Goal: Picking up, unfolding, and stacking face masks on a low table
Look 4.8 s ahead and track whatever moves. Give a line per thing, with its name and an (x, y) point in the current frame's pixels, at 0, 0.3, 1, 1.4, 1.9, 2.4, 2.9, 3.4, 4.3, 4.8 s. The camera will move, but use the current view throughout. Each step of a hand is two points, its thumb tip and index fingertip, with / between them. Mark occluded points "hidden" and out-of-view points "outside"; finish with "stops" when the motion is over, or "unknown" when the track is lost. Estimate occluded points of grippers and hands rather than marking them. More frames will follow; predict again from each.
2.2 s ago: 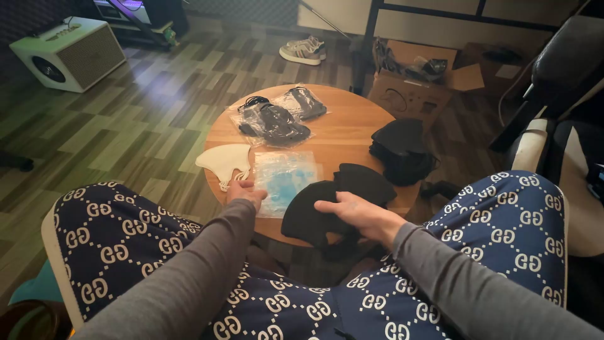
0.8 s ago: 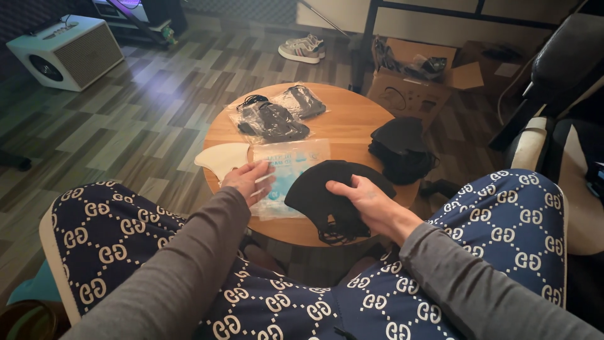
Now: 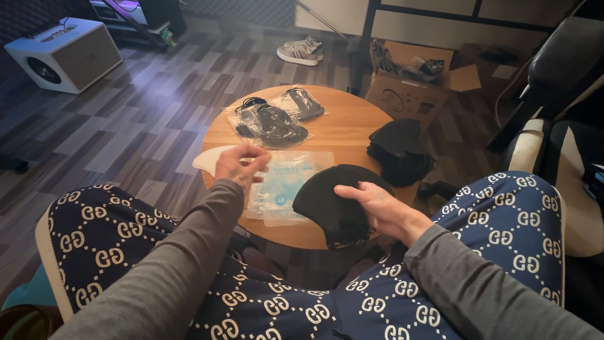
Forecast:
stack of black face masks: (330, 200) (332, 197) (334, 198) (331, 198) (326, 203) (328, 187) (339, 183) (340, 191) (330, 185) (315, 213)
clear plastic mask bag: (291, 179) (291, 178) (291, 182) (285, 186) (286, 187) (284, 182) (292, 193) (286, 191) (302, 200) (299, 215)
left hand: (272, 158)/(266, 152) (282, 168)/(273, 151) (281, 176)/(278, 152) (275, 168)/(274, 158) (256, 149)/(251, 150) (276, 154)/(276, 157) (282, 141)/(289, 151) (299, 180)/(293, 172) (326, 190)/(319, 178) (333, 191)/(333, 171)
right hand: (333, 189)/(334, 193) (334, 186)/(333, 188) (335, 187)/(335, 189) (332, 190)/(333, 190) (331, 193)/(329, 191) (330, 172)/(329, 169) (335, 162)/(350, 164) (337, 179)/(340, 174) (323, 182)/(320, 175) (326, 206)/(332, 206)

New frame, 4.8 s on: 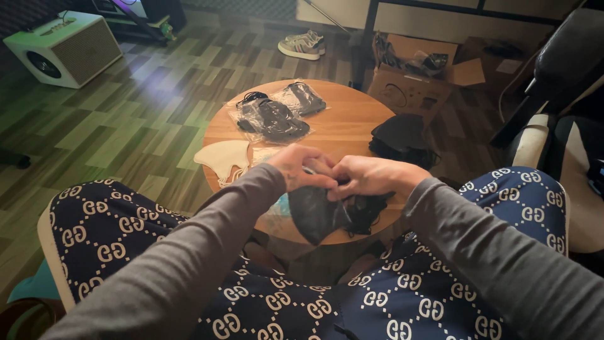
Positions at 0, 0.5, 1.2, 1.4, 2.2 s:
stack of black face masks: (317, 208) (326, 176) (314, 185) (306, 174) (328, 146)
clear plastic mask bag: (302, 210) (314, 174) (316, 177) (303, 170) (324, 138)
left hand: (336, 186)/(335, 165) (302, 167)/(299, 161) (309, 171)/(297, 170) (298, 161)/(285, 163) (310, 147)/(303, 146)
right hand: (329, 201)/(335, 201) (340, 179)/(337, 182) (326, 172)/(323, 180) (339, 164)/(331, 172) (336, 166)/(343, 168)

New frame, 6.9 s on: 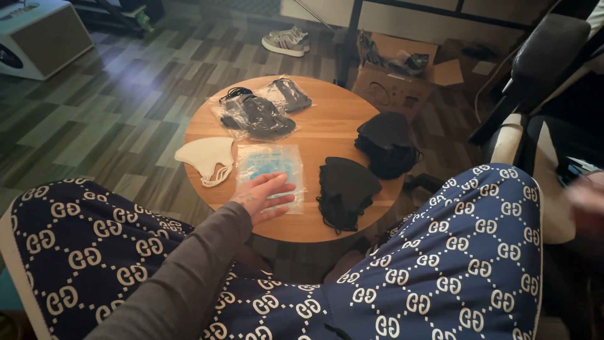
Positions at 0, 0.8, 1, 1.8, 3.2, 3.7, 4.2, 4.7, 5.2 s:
black face mask: (349, 184) (349, 184) (349, 184) (349, 184) (296, 192) (299, 200) (299, 201) (297, 198) hidden
black face mask: hidden hidden hidden hidden (350, 184) (350, 184) (350, 184) (363, 169) (302, 196)
left hand: (285, 175)/(286, 176) (286, 184)/(283, 182) (288, 188)/(286, 186) (294, 191)/(291, 190) (298, 186)/(287, 190) (296, 192)/(284, 200) (299, 192)/(285, 200) (298, 188)/(286, 194) (300, 190)/(293, 196)
right hand: (550, 180)/(550, 190) (361, 181)/(372, 155) (360, 194)/(370, 165) (368, 192)/(377, 168) (355, 175)/(357, 164) (367, 193)/(375, 171) (376, 179)/(379, 170) (382, 157)/(378, 154) (321, 184)/(318, 180)

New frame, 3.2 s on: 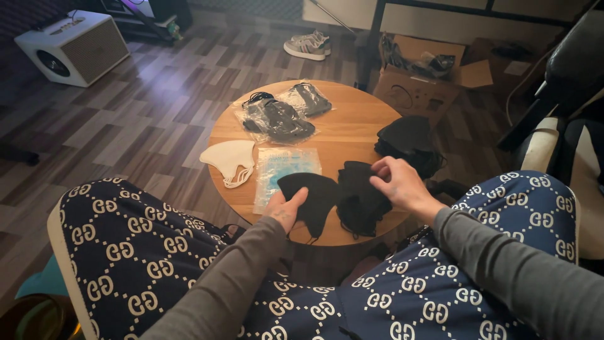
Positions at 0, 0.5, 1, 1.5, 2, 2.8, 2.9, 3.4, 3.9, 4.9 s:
black face mask: (361, 189) (361, 189) (361, 189) (378, 175) (316, 200) (323, 200) (325, 198) (328, 198) (319, 202) (316, 203)
left hand: (313, 190)/(302, 194) (310, 197)/(299, 203) (313, 197)/(300, 203) (312, 192)/(301, 198) (314, 195)/(308, 200) (309, 177)/(307, 183) (299, 173)/(304, 170) (298, 171)/(305, 169) (310, 195)/(302, 201) (323, 192)/(312, 201)
right hand: (370, 181)/(373, 170) (382, 199)/(392, 177) (392, 185)/(396, 176) (399, 163)/(395, 160) (335, 190)/(332, 186) (335, 180)/(332, 182) (339, 179)/(335, 181) (340, 181)/(335, 183) (352, 173)/(348, 171) (382, 183)/(388, 171)

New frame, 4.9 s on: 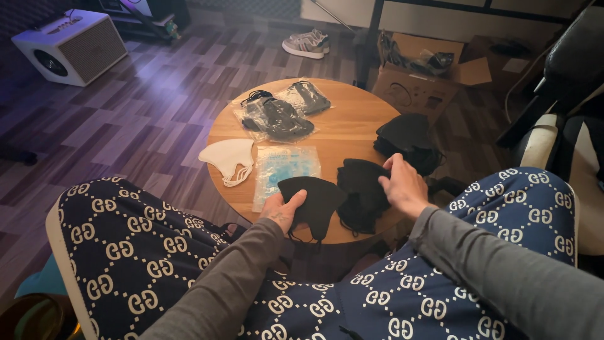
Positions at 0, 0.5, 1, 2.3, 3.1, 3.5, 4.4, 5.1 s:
black face mask: (364, 187) (373, 180) (320, 198) (327, 195) (315, 196) (314, 198) (315, 200) (314, 195)
black face mask: hidden hidden hidden hidden (361, 191) (361, 191) (361, 191) (363, 206)
left hand: (321, 189)/(310, 198) (310, 186)/(302, 193) (312, 191)/(310, 199) (297, 170)/(302, 166) (310, 191)/(300, 197) (310, 192)/(301, 199) (315, 191)/(306, 199) (306, 191)/(298, 200)
right hand: (380, 180)/(386, 167) (384, 166)/(381, 163) (332, 186)/(334, 177) (338, 179)/(332, 188) (338, 172)/(335, 176) (364, 185)/(369, 169) (381, 176)/(381, 167) (365, 190)/(361, 192)

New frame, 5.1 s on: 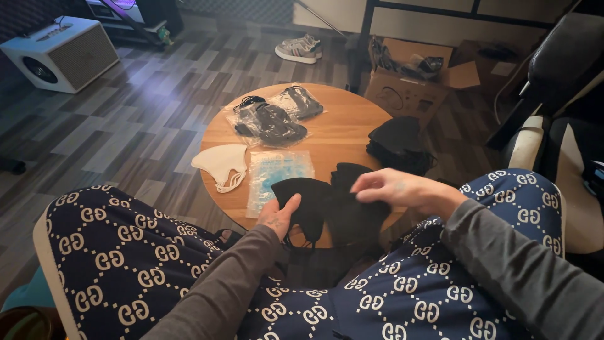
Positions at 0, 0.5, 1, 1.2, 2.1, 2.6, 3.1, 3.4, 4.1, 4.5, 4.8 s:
black face mask: (355, 212) (317, 205) (318, 203) (315, 201) (320, 199) (310, 200) (310, 200) (310, 200) (304, 197) hidden hidden
black face mask: hidden hidden hidden hidden hidden (353, 190) (353, 190) (353, 190) (368, 198) (312, 199) (315, 201)
left hand: (299, 196)/(292, 206) (314, 199)/(309, 207) (303, 180)/(302, 191) (305, 180)/(306, 188) (315, 186)/(314, 190) (307, 193)/(298, 200) (307, 192)/(296, 199) (309, 191)/(300, 200) (290, 192)/(282, 200) (306, 192)/(304, 201) (312, 193)/(311, 203)
right hand: (358, 195)/(354, 196) (327, 190)/(330, 183) (325, 184)/(328, 178) (328, 180)/(325, 185) (327, 178)/(325, 187) (355, 182)/(360, 174) (365, 196)/(375, 170) (370, 189)/(377, 165) (374, 181)/(370, 186) (334, 192)/(331, 191) (332, 189)/(336, 184)

